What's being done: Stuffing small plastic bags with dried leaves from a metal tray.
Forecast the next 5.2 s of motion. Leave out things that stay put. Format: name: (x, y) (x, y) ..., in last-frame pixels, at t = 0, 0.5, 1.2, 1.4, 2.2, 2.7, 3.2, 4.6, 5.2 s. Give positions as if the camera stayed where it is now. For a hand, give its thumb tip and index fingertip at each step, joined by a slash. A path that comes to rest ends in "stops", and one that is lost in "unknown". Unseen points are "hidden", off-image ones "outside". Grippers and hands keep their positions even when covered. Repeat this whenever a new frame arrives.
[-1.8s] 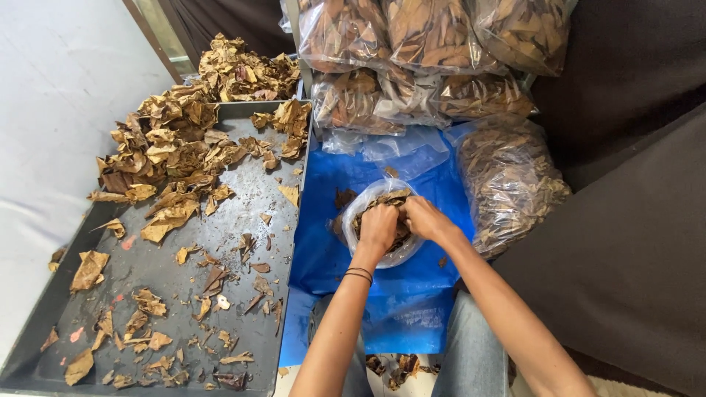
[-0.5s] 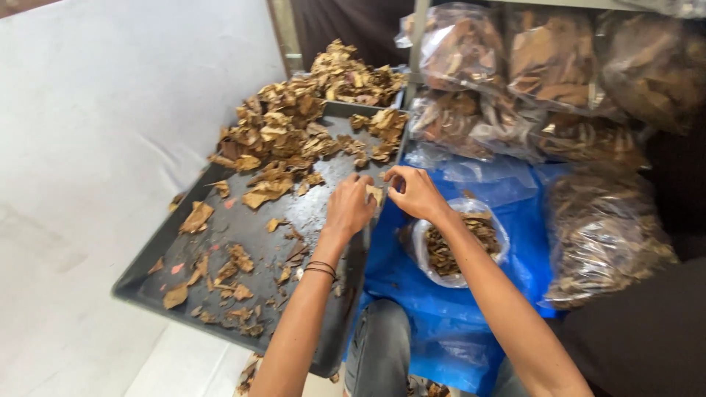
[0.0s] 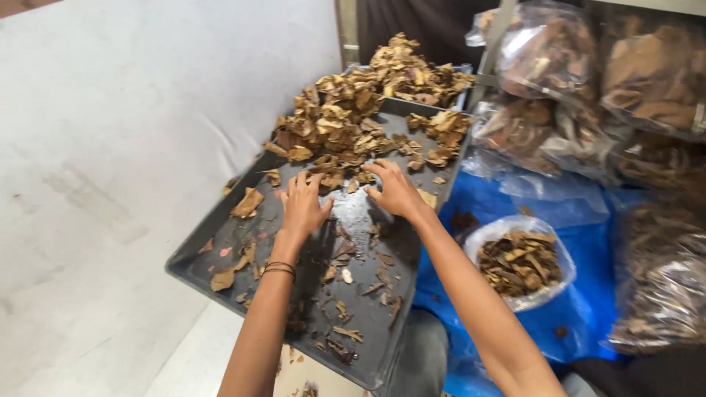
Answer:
large bunch of dried leaves: (332, 175) (319, 176) (308, 184) (311, 180) (388, 151) (480, 145) (556, 189) (525, 243) (530, 245)
left hand: (330, 202)/(323, 178) (319, 202)/(304, 174) (295, 202)/(297, 177) (301, 193)/(301, 169) (381, 168)/(378, 147) (466, 164)/(468, 138) (540, 206)/(547, 186) (517, 271)/(520, 256) (536, 266)/(533, 247)
right hand: (369, 192)/(363, 169) (328, 192)/(327, 167) (321, 189)/(316, 176) (317, 186)/(319, 169) (392, 168)/(395, 157) (483, 163)/(488, 151) (561, 211)/(567, 195) (539, 255)/(534, 249) (552, 252)/(549, 243)

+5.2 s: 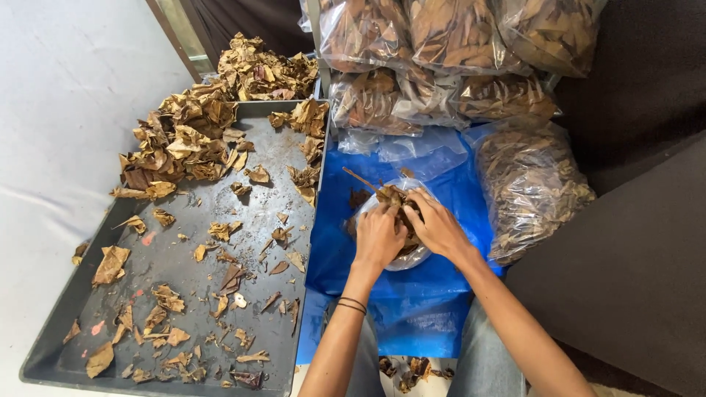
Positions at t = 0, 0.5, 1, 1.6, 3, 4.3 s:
left hand: (402, 224)/(398, 207) (406, 234)/(399, 208) (403, 243)/(397, 216) (404, 240)/(397, 214) (303, 191)/(299, 168) (304, 197)/(302, 177)
right hand: (407, 207)/(407, 199) (408, 221)/(405, 204) (406, 232)/(403, 213) (408, 226)/(403, 212) (334, 162)/(328, 150) (305, 158)/(304, 156)

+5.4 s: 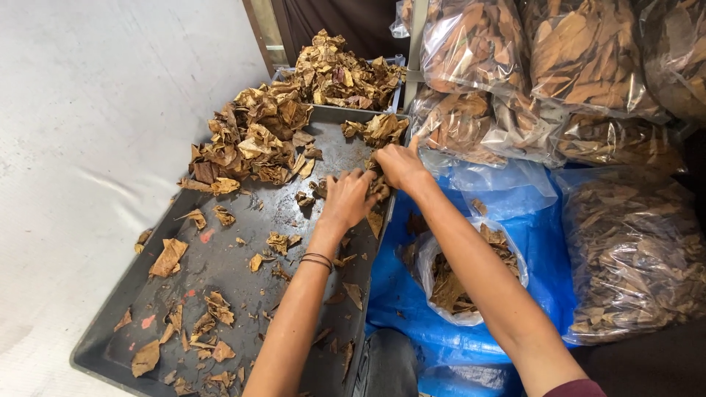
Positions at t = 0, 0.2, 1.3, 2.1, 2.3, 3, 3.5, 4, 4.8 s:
small open plastic bag of leaves: (472, 271) (472, 271) (472, 271) (472, 271) (472, 271) (472, 271) (472, 271) (472, 271) (486, 268)
handful of dried leaves: (377, 187) (381, 188) (370, 221) (366, 227) (365, 233) (383, 205) (485, 229) (501, 264) hidden
small clump of dried leaves: (319, 189) (319, 189) (325, 191) (327, 195) (329, 196) (360, 197) (452, 213) (495, 256) hidden
left hand: (375, 196)/(373, 180) (383, 199)/(381, 181) (329, 197)/(326, 183) (329, 201)/(326, 193) (332, 202)/(328, 193) (359, 203)/(358, 193) (450, 216)/(447, 204) (498, 261)/(493, 252) (505, 273)/(498, 262)
right hand: (389, 173)/(383, 168) (390, 170)/(382, 168) (373, 238)/(371, 220) (375, 239)/(377, 235) (376, 244)/(375, 238) (397, 220)/(397, 218) (494, 240)/(494, 233) (504, 280)/(499, 270) (541, 276)/(539, 260)

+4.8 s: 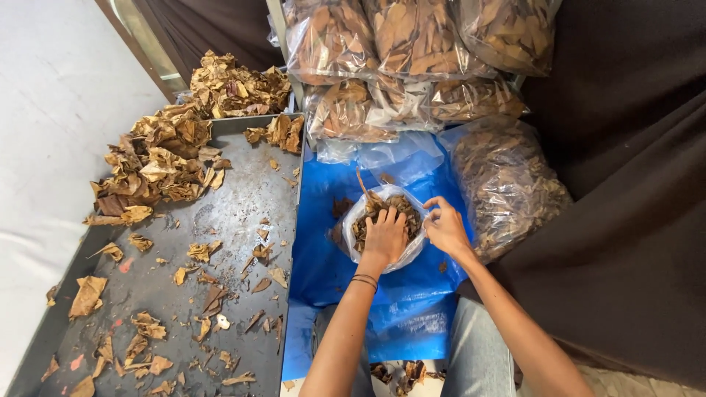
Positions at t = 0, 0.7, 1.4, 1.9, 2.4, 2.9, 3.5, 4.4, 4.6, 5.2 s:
left hand: (405, 229)/(400, 223) (414, 230)/(405, 215) (371, 214)/(355, 202) (341, 217)/(344, 215) (343, 215)/(348, 210) (345, 213)/(346, 210) (349, 234)/(344, 231) (357, 252)/(332, 227) (360, 248)/(344, 229) (361, 244)/(353, 228)
right hand: (428, 223)/(424, 210) (427, 220)/(422, 206) (416, 209)/(428, 196) (362, 242)/(359, 215) (365, 246)/(361, 234) (366, 246)/(356, 231) (360, 230)/(353, 216) (369, 247)/(357, 221) (371, 249)/(359, 221) (368, 236)/(364, 223)

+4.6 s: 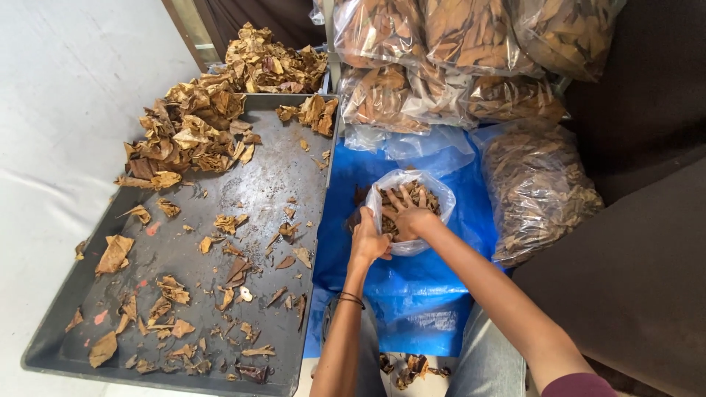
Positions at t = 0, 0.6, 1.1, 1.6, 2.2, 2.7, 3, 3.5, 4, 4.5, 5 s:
handful of tan leaf pieces: hidden hidden hidden hidden hidden hidden (100, 318) (78, 356) (82, 344) (92, 321) (113, 272)
handful of dark leaf scraps: hidden hidden hidden hidden hidden hidden hidden hidden (119, 318) (117, 304) (144, 256)
left hand: (387, 234)/(371, 213) (389, 230)/(381, 213) (380, 228)/(369, 211) (377, 218)/(357, 195) (313, 187)/(296, 165) (178, 253)/(164, 242) (109, 305)/(103, 295) (98, 352)/(88, 339) (91, 352)/(94, 338) (78, 318)/(80, 312) (105, 266)/(110, 263)
right hand: (393, 238)/(383, 208) (389, 225)/(386, 212) (386, 230)/(379, 199) (383, 196)/(380, 186) (318, 172)/(314, 169) (232, 222)/(226, 217) (167, 272)/(163, 263) (134, 289)/(126, 281) (125, 326)/(109, 312) (128, 310)/(105, 306) (154, 261)/(135, 258)

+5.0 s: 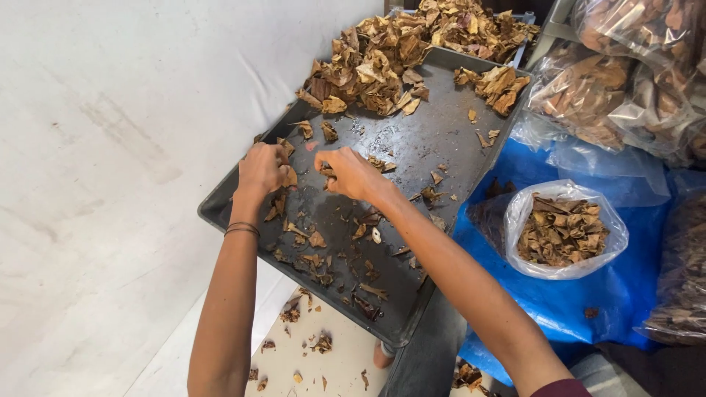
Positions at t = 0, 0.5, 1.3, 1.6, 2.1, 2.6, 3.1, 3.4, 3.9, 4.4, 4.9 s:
handful of tan leaf pieces: (286, 174) (299, 165) (301, 140) (306, 138) (311, 144) (310, 148) (314, 149) (376, 127) (522, 161) (582, 205) (584, 203)
handful of dark leaf scraps: (328, 172) (343, 136) (330, 124) (327, 133) (324, 140) (333, 145) (359, 135) (409, 128) (567, 154) (621, 200) (607, 202)
left hand: (282, 167)/(286, 166) (293, 165)/(295, 154) (291, 141)/(288, 121) (298, 137)/(295, 116) (307, 146)/(306, 129) (311, 153)/(315, 118) (315, 148)/(315, 140) (375, 132)/(380, 123) (518, 162)/(530, 151) (587, 211)/(595, 190) (588, 218)/(598, 195)
right hand: (333, 180)/(320, 171) (347, 133)/(333, 106) (329, 127)/(318, 112) (329, 137)/(324, 130) (332, 145)/(325, 139) (338, 154)/(331, 148) (363, 148)/(351, 137) (408, 140)/(398, 126) (555, 169)/(550, 151) (603, 215)/(603, 191) (593, 221)/(596, 192)

